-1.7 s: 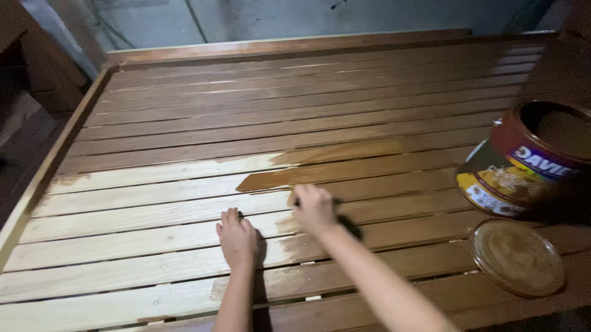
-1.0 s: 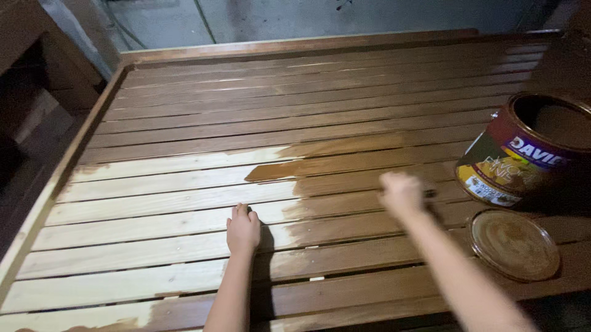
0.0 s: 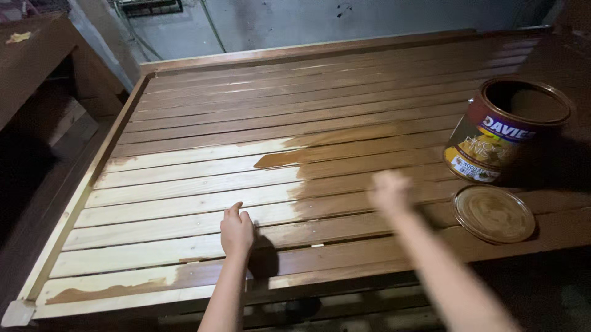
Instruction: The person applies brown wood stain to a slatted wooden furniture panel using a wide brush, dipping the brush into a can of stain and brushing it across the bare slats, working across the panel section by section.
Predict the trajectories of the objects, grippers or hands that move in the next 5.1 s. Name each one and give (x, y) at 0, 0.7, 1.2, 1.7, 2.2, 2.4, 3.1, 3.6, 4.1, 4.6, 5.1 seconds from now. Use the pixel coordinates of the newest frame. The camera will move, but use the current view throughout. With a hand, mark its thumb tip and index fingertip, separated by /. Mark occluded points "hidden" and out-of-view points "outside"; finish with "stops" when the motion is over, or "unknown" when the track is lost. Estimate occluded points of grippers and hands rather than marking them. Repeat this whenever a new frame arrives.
wide paintbrush with yellow and black handle: (380, 196) (453, 183) (305, 216) (436, 175) (240, 219) (322, 201) (237, 164) (309, 149) (321, 144) (248, 151) (374, 121)
left hand: (241, 214)/(240, 204) (239, 223)/(238, 214) (234, 222)/(233, 213) (221, 228)/(220, 219) (193, 225)/(193, 216) (203, 222)/(198, 213) (213, 206)/(204, 193) (213, 204)/(201, 191) stops
right hand: (377, 184)/(381, 185) (440, 179)/(445, 174) (308, 204)/(313, 205) (428, 174)/(430, 176) (247, 203)/(252, 208) (332, 185)/(335, 189) (239, 159)/(243, 159) (302, 137)/(301, 137) (326, 131)/(333, 128) (252, 151)/(253, 148) (365, 125)/(370, 124)

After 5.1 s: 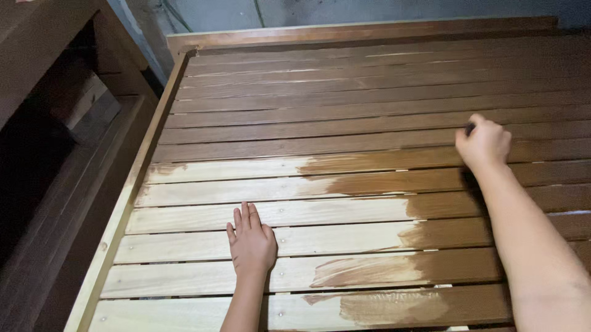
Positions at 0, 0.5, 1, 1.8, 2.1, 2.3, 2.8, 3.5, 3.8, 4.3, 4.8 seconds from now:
wide paintbrush with yellow and black handle: (469, 131) (289, 158) (454, 145) (449, 138) (316, 141) (280, 154) (420, 140) (440, 152) (403, 141) (345, 164) (376, 160)
right hand: (455, 135)/(461, 134) (295, 143)/(302, 143) (449, 131)/(459, 117) (446, 122)/(453, 122) (312, 141)/(317, 139) (284, 135)/(289, 133) (429, 125)/(442, 122) (447, 135)/(448, 127) (389, 119)/(392, 114) (355, 124)/(351, 139) (366, 132)/(363, 137)

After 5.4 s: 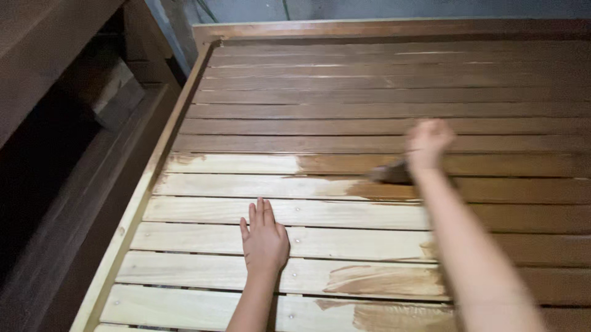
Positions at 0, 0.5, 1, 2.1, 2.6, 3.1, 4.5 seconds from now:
wide paintbrush with yellow and black handle: (401, 166) (322, 162) (427, 167) (387, 169) (455, 142) (266, 168) (351, 149)
left hand: (277, 223)/(264, 201) (281, 224)/(265, 203) (275, 223)/(261, 202) (264, 218)/(252, 199) (268, 218)/(255, 199) (280, 219)/(266, 199) (232, 216)/(220, 196)
right hand: (423, 124)/(419, 130) (309, 139)/(311, 144) (466, 127)/(457, 139) (370, 167)/(372, 160) (443, 143)/(452, 138) (272, 155)/(280, 155) (363, 103)/(368, 118)

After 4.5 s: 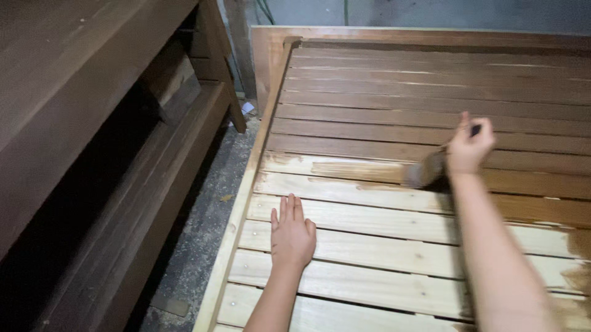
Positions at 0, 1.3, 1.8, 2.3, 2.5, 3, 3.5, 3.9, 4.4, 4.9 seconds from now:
wide paintbrush with yellow and black handle: (438, 161) (347, 167) (476, 168) (349, 144) (381, 134) (458, 141) (317, 137) (485, 154) (328, 144) (424, 148)
left hand: (308, 220)/(294, 198) (307, 223)/(295, 200) (306, 221)/(293, 198) (307, 223)/(294, 199) (306, 222)/(294, 199) (303, 222)/(291, 199) (305, 223)/(293, 200) (303, 223)/(292, 199) (306, 223)/(294, 199) (294, 221)/(283, 197)
right hand: (460, 114)/(460, 130) (315, 138)/(321, 148) (505, 117)/(500, 128) (362, 106)/(360, 121) (394, 103)/(394, 103) (458, 106)/(465, 109) (302, 113)/(305, 120) (494, 114)/(491, 127) (338, 111)/(335, 123) (425, 107)/(423, 121)

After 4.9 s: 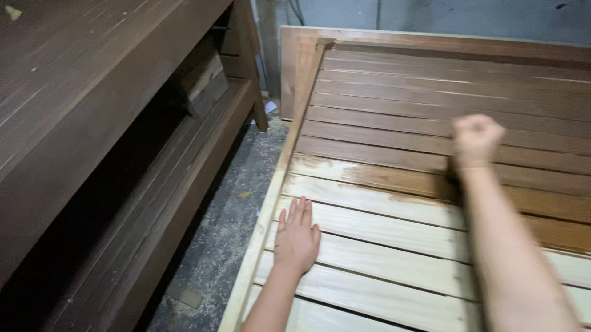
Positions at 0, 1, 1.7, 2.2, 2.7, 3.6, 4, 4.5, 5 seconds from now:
wide paintbrush with yellow and black handle: (456, 160) (384, 163) (429, 160) (304, 165) (429, 180) (516, 202) (386, 180) outside (538, 172)
left hand: (316, 225)/(306, 200) (322, 224)/(308, 200) (320, 224)/(307, 201) (322, 225)/(308, 205) (320, 223)/(304, 199) (311, 221)/(298, 202) (362, 238)/(344, 214) (353, 233)/(336, 211) (358, 234)/(343, 214)
right hand: (461, 118)/(458, 133) (379, 124)/(383, 128) (440, 122)/(434, 136) (305, 145)/(304, 151) (442, 156)/(437, 165) (521, 179)/(516, 195) (399, 148)/(396, 162) outside (522, 164)/(540, 164)

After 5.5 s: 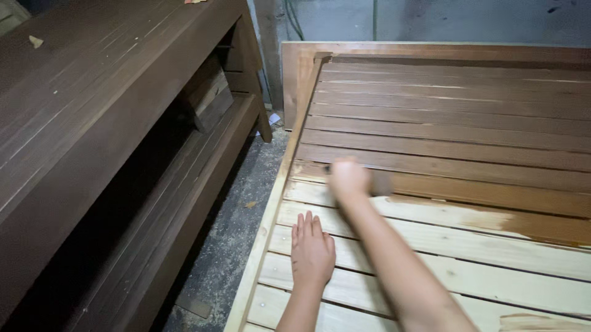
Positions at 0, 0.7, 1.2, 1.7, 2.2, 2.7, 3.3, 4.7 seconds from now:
wide paintbrush with yellow and black handle: (362, 179) (473, 187) (408, 176) (545, 194) (325, 167) (335, 168) (332, 152) (330, 197)
left hand: (325, 233)/(313, 216) (316, 232)/(305, 216) (318, 227)/(304, 211) (315, 227)/(303, 211) (305, 232)/(294, 214) (311, 228)/(303, 212) (319, 230)/(310, 214) (320, 237)/(298, 195)
right hand: (334, 176)/(341, 170) (495, 180)/(500, 183) (426, 167)/(430, 168) (562, 179)/(569, 185) (336, 152)/(341, 159) (341, 154)/(348, 164) (341, 142)/(346, 151) (334, 181)/(342, 190)

